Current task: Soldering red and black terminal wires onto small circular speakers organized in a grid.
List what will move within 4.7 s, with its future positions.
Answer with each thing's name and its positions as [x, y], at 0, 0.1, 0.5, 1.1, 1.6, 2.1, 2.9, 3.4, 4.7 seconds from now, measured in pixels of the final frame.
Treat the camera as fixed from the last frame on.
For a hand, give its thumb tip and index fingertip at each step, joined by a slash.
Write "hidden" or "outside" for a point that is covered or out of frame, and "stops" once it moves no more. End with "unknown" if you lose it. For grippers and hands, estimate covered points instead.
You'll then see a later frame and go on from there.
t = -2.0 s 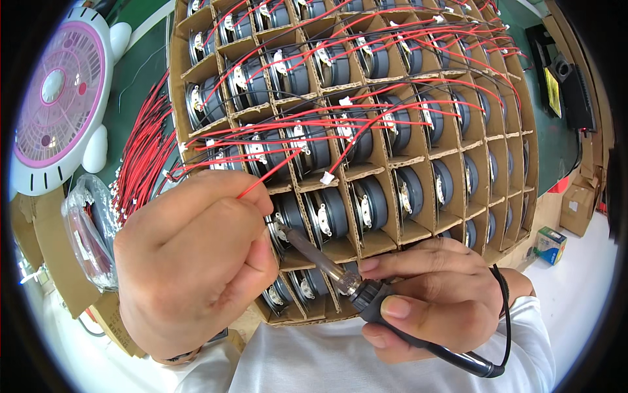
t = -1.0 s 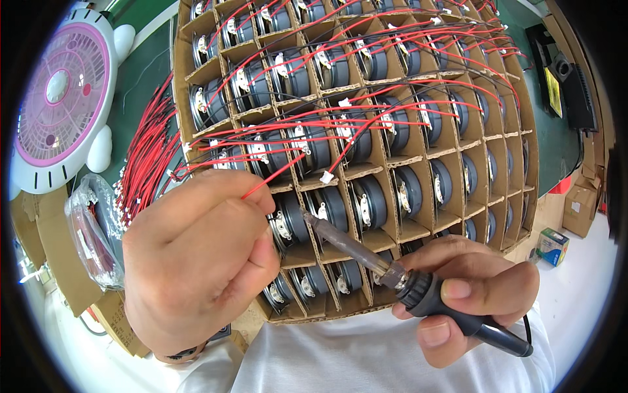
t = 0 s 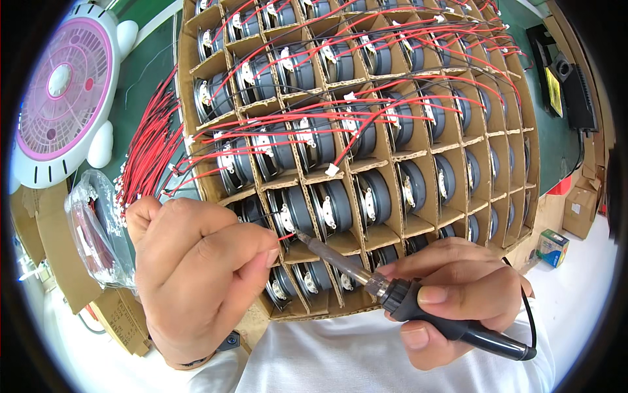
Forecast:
black-handled soldering iron: [404, 300] [400, 298] [393, 299] [383, 304] [384, 305] [384, 304] [428, 287] [505, 239] [500, 193]
red and black terminal wire: [283, 238] [282, 237] [280, 236] [280, 235] [279, 234] [280, 232] [279, 231] [214, 229] [214, 229]
left hand: [256, 254]/[255, 244] [260, 251]/[255, 241] [258, 244]/[247, 239] [262, 243]/[246, 240] [267, 240]/[246, 240] [263, 240]/[247, 241] [254, 240]/[244, 242] [101, 227]/[102, 219] [107, 185]/[103, 184]
right hand: [389, 325]/[440, 295] [385, 322]/[435, 297] [373, 324]/[421, 293] [367, 324]/[402, 312] [365, 325]/[400, 313] [368, 324]/[403, 308] [401, 338]/[453, 294] [524, 249]/[536, 204] [507, 205]/[523, 188]

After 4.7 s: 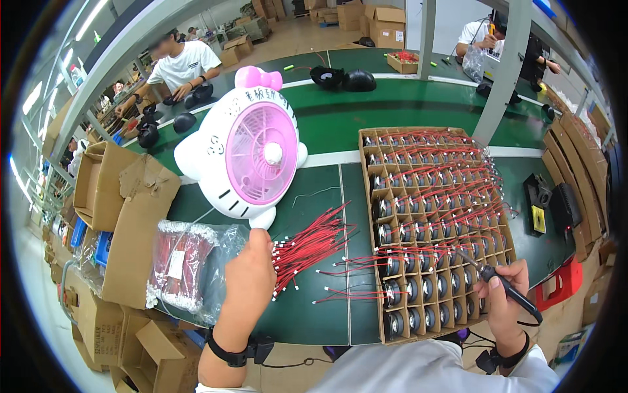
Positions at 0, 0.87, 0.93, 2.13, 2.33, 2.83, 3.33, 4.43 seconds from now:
black-handled soldering iron: [490, 275] [481, 285] [482, 286] [484, 278] [480, 277] [465, 289] [481, 311] [466, 314]
red and black terminal wire: hidden [283, 261] [287, 260] [426, 328] [443, 321] [443, 313] [395, 283] [390, 256]
left hand: [267, 245]/[263, 242] [276, 263]/[274, 258] [280, 268]/[279, 259] [398, 340]/[401, 338] [416, 336]/[418, 333] [437, 330]/[438, 322] [400, 304]/[407, 292] [398, 284]/[398, 277]
right hand: [492, 278]/[501, 271] [485, 294]/[496, 276] [482, 301]/[494, 278] [464, 326]/[481, 284] [456, 322]/[478, 279] [446, 326]/[461, 289] [480, 333]/[494, 303] [464, 335]/[481, 302]

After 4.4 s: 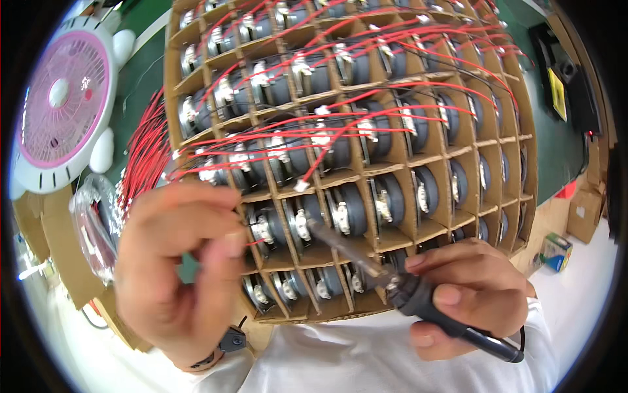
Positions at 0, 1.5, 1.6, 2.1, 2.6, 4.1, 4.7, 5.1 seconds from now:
black-handled soldering iron: [412, 295] [472, 256] [467, 259] [471, 260] [413, 282] [405, 296] [396, 299] [396, 300]
red and black terminal wire: [186, 177] hidden hidden hidden [317, 330] [217, 238] [224, 235] [232, 231]
thin silver solder wire: [143, 75] [158, 48] [153, 49] [144, 67] hidden [277, 242] [280, 238] [284, 234]
left hand: [226, 233]/[215, 224] [141, 71]/[139, 68] [137, 66]/[137, 62] [128, 62]/[131, 61] [316, 349]/[320, 350] [268, 257]/[248, 260] [270, 255]/[255, 251] [275, 249]/[263, 246]
right hand: [403, 331]/[449, 289] [465, 296]/[501, 236] [463, 300]/[498, 243] [467, 307]/[501, 247] [370, 344]/[389, 341] [396, 326]/[428, 296] [387, 325]/[418, 312] [387, 329]/[414, 316]

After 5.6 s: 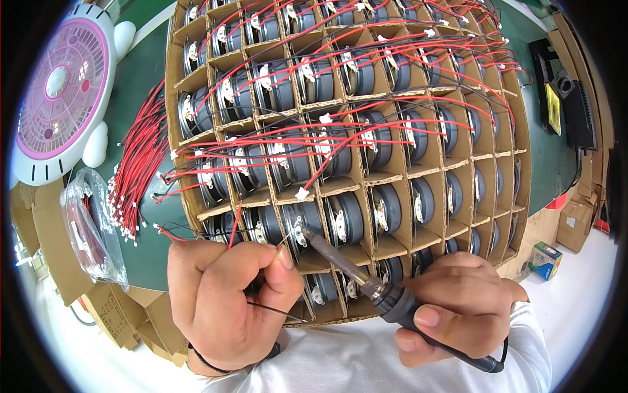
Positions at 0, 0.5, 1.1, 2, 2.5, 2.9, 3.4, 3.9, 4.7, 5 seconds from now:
black-handled soldering iron: [396, 304] [395, 302] [445, 286] [447, 291] [420, 297] [407, 296] [400, 296] [396, 297] [417, 295] [454, 285]
red and black terminal wire: [234, 232] [237, 231] [85, 298] [134, 269] [223, 204] [236, 202] [232, 194] [232, 192] stops
thin silver solder wire: [286, 239] [287, 238] [126, 286] hidden hidden hidden hidden hidden hidden hidden
left hand: [272, 254]/[266, 248] [273, 254]/[269, 246] [122, 307]/[118, 305] [184, 275]/[172, 261] [261, 241]/[259, 230] [267, 241]/[267, 231] [268, 239]/[261, 232] [272, 233]/[265, 233] [266, 235]/[261, 232] [263, 234]/[260, 232]
right hand: [388, 328]/[421, 314] [387, 330]/[421, 311] [427, 326]/[479, 289] [444, 336]/[477, 286] [402, 329]/[442, 301] [392, 332]/[441, 302] [391, 319]/[412, 307] [388, 314]/[407, 309] [397, 334]/[445, 303] [451, 324]/[510, 247]

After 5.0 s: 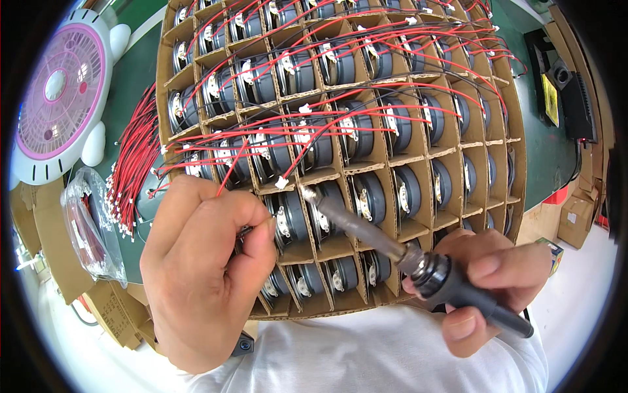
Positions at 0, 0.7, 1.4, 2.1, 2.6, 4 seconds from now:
black-handled soldering iron: [440, 278] [483, 255] [412, 302] [385, 302] [378, 307] [432, 291]
red and black terminal wire: [223, 183] [237, 219] [278, 239] [279, 237] [251, 256] [249, 251]
left hand: [249, 226]/[245, 223] [237, 228]/[226, 212] [253, 250]/[248, 247] [254, 249]/[248, 252] [258, 250]/[251, 254] [253, 250]/[248, 258]
right hand: [437, 319]/[502, 238] [484, 319]/[516, 238] [395, 333]/[441, 303] [376, 321]/[399, 312] [368, 332]/[397, 320] [408, 334]/[467, 286]

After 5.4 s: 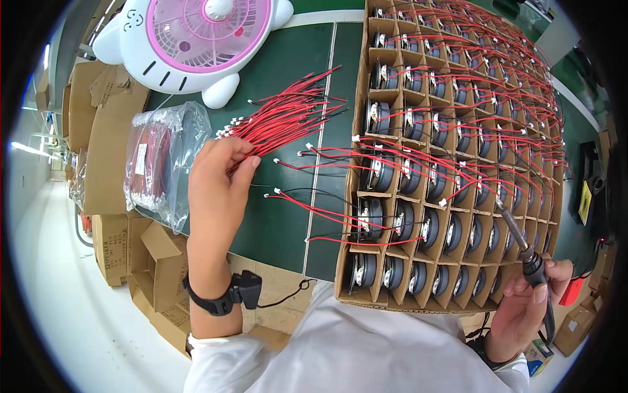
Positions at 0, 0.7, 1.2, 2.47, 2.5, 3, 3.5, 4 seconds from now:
black-handled soldering iron: [534, 271] [533, 267] [546, 253] [506, 310] [502, 312] [481, 309] [470, 313] [464, 314]
red and black terminal wire: [257, 149] [241, 111] [445, 319] [416, 236] [417, 236] [408, 246] stops
left hand: [250, 157]/[248, 152] [223, 182]/[223, 167] [366, 333]/[387, 313] [406, 250]/[421, 242] [408, 249]/[423, 242] [409, 244]/[413, 240] stops
right hand: [543, 289]/[547, 265] [542, 298]/[544, 258] [474, 317]/[551, 263] [494, 336]/[530, 307] [488, 334]/[526, 308] [471, 327]/[501, 307] [458, 332]/[485, 318] [454, 327]/[478, 325]

